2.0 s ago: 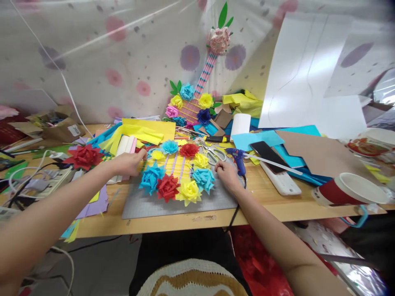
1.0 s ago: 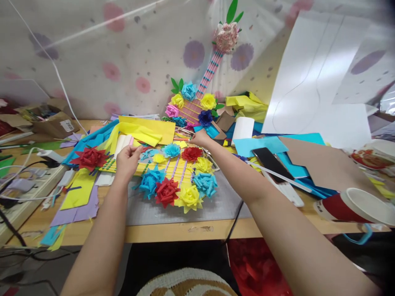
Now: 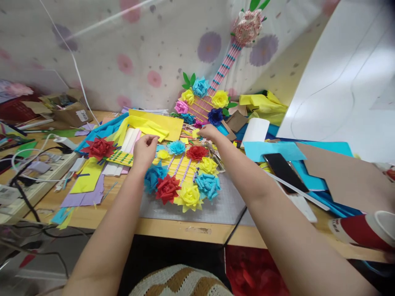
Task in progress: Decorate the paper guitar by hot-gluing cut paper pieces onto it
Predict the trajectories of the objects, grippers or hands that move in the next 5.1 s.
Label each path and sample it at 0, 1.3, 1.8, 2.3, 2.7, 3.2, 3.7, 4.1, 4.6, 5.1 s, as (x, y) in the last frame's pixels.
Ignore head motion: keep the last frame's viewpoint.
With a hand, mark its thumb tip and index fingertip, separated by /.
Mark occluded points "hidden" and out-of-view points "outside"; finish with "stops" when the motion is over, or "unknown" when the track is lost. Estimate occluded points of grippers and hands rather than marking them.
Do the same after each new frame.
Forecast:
white-handled scissors: (214, 153) (214, 153) (216, 155) (220, 143) (218, 150) (215, 166) (214, 167) (214, 168) (214, 169) (211, 169)
small yellow paper piece: hidden (179, 155) (174, 156) (172, 154) (180, 152) (186, 148) (192, 154) stops
left hand: (157, 139)/(158, 140) (177, 158)/(170, 151) (173, 160)/(166, 152) (173, 158)/(168, 151) (180, 155)/(177, 154) (187, 152)/(186, 153) (193, 158)/(190, 158) stops

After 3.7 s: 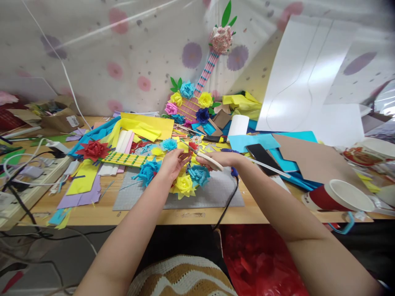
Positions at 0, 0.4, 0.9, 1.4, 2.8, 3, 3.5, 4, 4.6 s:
white-handled scissors: (202, 156) (203, 156) (203, 158) (200, 158) (201, 160) (200, 159) (202, 160) (204, 155) (215, 157)
small yellow paper piece: (183, 147) (183, 147) (183, 150) (182, 149) (180, 151) (179, 152) (180, 151) (184, 144) (197, 142)
left hand: (184, 151)/(181, 150) (185, 150)/(181, 149) (186, 149)/(184, 150) (184, 149)/(182, 151) (183, 154)/(180, 156) (182, 154)/(177, 158) (183, 155)/(175, 156) (189, 144)/(183, 146) (199, 142)/(196, 142)
right hand: (193, 162)/(207, 167) (194, 165)/(205, 167) (193, 166)/(204, 168) (190, 165)/(204, 168) (196, 168)/(207, 167) (196, 168)/(207, 167) (196, 169)/(208, 167) (196, 162)/(209, 165) (209, 161)/(220, 168)

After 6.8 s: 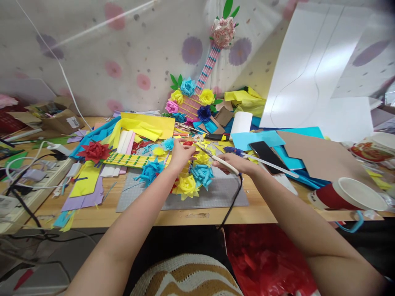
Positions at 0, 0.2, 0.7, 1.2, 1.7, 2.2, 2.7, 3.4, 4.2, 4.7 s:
white-handled scissors: (215, 158) (216, 158) (220, 156) (217, 158) (213, 140) (205, 138) (208, 151) (206, 155) stops
small yellow paper piece: (195, 146) (195, 146) (198, 144) (197, 144) (196, 145) (195, 145) (188, 148) stops
left hand: (196, 147)/(186, 141) (196, 147)/(186, 141) (201, 150)/(194, 139) (204, 151)/(194, 139) (199, 152)/(191, 138) (196, 150)/(187, 144) (188, 147)/(178, 145) (189, 150)/(182, 148) (188, 151)/(178, 146) (189, 151)/(178, 146)
right hand: (210, 166)/(221, 167) (210, 165)/(221, 167) (214, 165)/(222, 166) (211, 168)/(221, 169) (203, 155)/(210, 151) (195, 154)/(202, 149) (202, 161)/(207, 159) (203, 164)/(212, 166) (205, 166)/(214, 166) (205, 164)/(215, 163)

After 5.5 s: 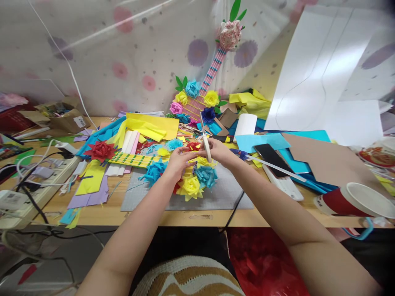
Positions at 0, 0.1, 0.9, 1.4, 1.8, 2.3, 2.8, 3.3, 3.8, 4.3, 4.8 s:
white-handled scissors: (205, 140) (204, 140) (208, 152) (206, 151) (205, 152) (208, 152) (210, 156) (211, 156) (211, 157) (208, 147) (205, 137)
small yellow paper piece: (194, 153) (194, 153) (190, 144) (190, 144) (190, 144) (190, 145) (191, 148) (191, 149) (192, 150) (197, 147) (190, 148)
left hand: (198, 152)/(188, 149) (199, 153)/(189, 150) (191, 144)/(187, 144) (191, 145)/(188, 144) (190, 146)/(187, 144) (192, 147)/(189, 145) (190, 150)/(182, 146) (193, 151)/(186, 147) (193, 151)/(185, 147) (193, 149)/(186, 150) (191, 149)/(184, 150)
right hand: (194, 155)/(202, 148) (194, 156)/(201, 149) (203, 162)/(211, 162) (200, 159)/(209, 161) (200, 159)/(210, 161) (206, 161)/(215, 162) (210, 164)/(218, 165) stops

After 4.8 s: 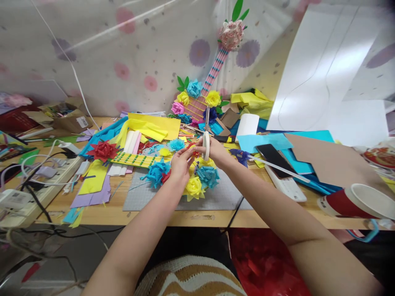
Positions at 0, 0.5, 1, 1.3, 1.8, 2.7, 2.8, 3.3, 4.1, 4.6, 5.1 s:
white-handled scissors: (207, 137) (204, 136) (206, 147) (204, 156) (203, 157) (208, 148) (207, 146) (201, 143) (224, 151) (223, 165) (222, 167)
small yellow paper piece: (192, 148) (194, 151) (187, 151) (188, 152) (187, 153) (188, 152) (188, 152) (191, 153) (180, 143) (163, 148) (162, 148)
left hand: (192, 149)/(185, 150) (196, 150)/(188, 148) (189, 150)/(176, 149) (187, 150)/(175, 151) (187, 152)/(175, 151) (190, 149)/(176, 152) (190, 149)/(176, 151) (195, 151)/(181, 150) (181, 143)/(170, 142) (164, 146)/(153, 145) (164, 149)/(153, 148)
right hand: (191, 149)/(199, 144) (193, 152)/(201, 143) (197, 156)/(204, 150) (199, 168)/(205, 159) (199, 169)/(207, 161) (200, 155)/(211, 156) (200, 156)/(208, 155) (191, 158)/(197, 151) (218, 160)/(222, 158) (221, 171)/(227, 172) (222, 170)/(226, 167)

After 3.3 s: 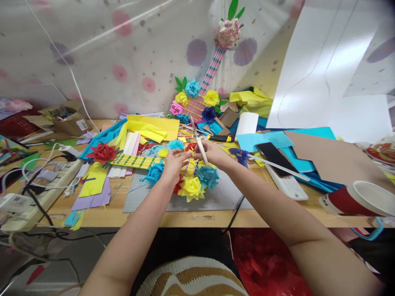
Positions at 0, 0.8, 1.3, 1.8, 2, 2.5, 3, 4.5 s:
white-handled scissors: (199, 143) (224, 151) (223, 165) (222, 167) (223, 167) stops
small yellow paper piece: (190, 154) (179, 143) (162, 149) (161, 149) (160, 149) (179, 156) hidden (184, 156)
left hand: (194, 151)/(180, 151) (179, 143)/(169, 143) (163, 147)/(152, 147) (163, 150)/(152, 149) (162, 152)/(151, 150) (181, 160)/(174, 155) unknown
right hand: (190, 159)/(196, 151) (218, 160)/(222, 157) (221, 171)/(228, 171) (223, 170)/(226, 166) (221, 168)/(226, 165) (236, 168)/(242, 174) (235, 159)/(241, 160) (197, 160)/(195, 161)

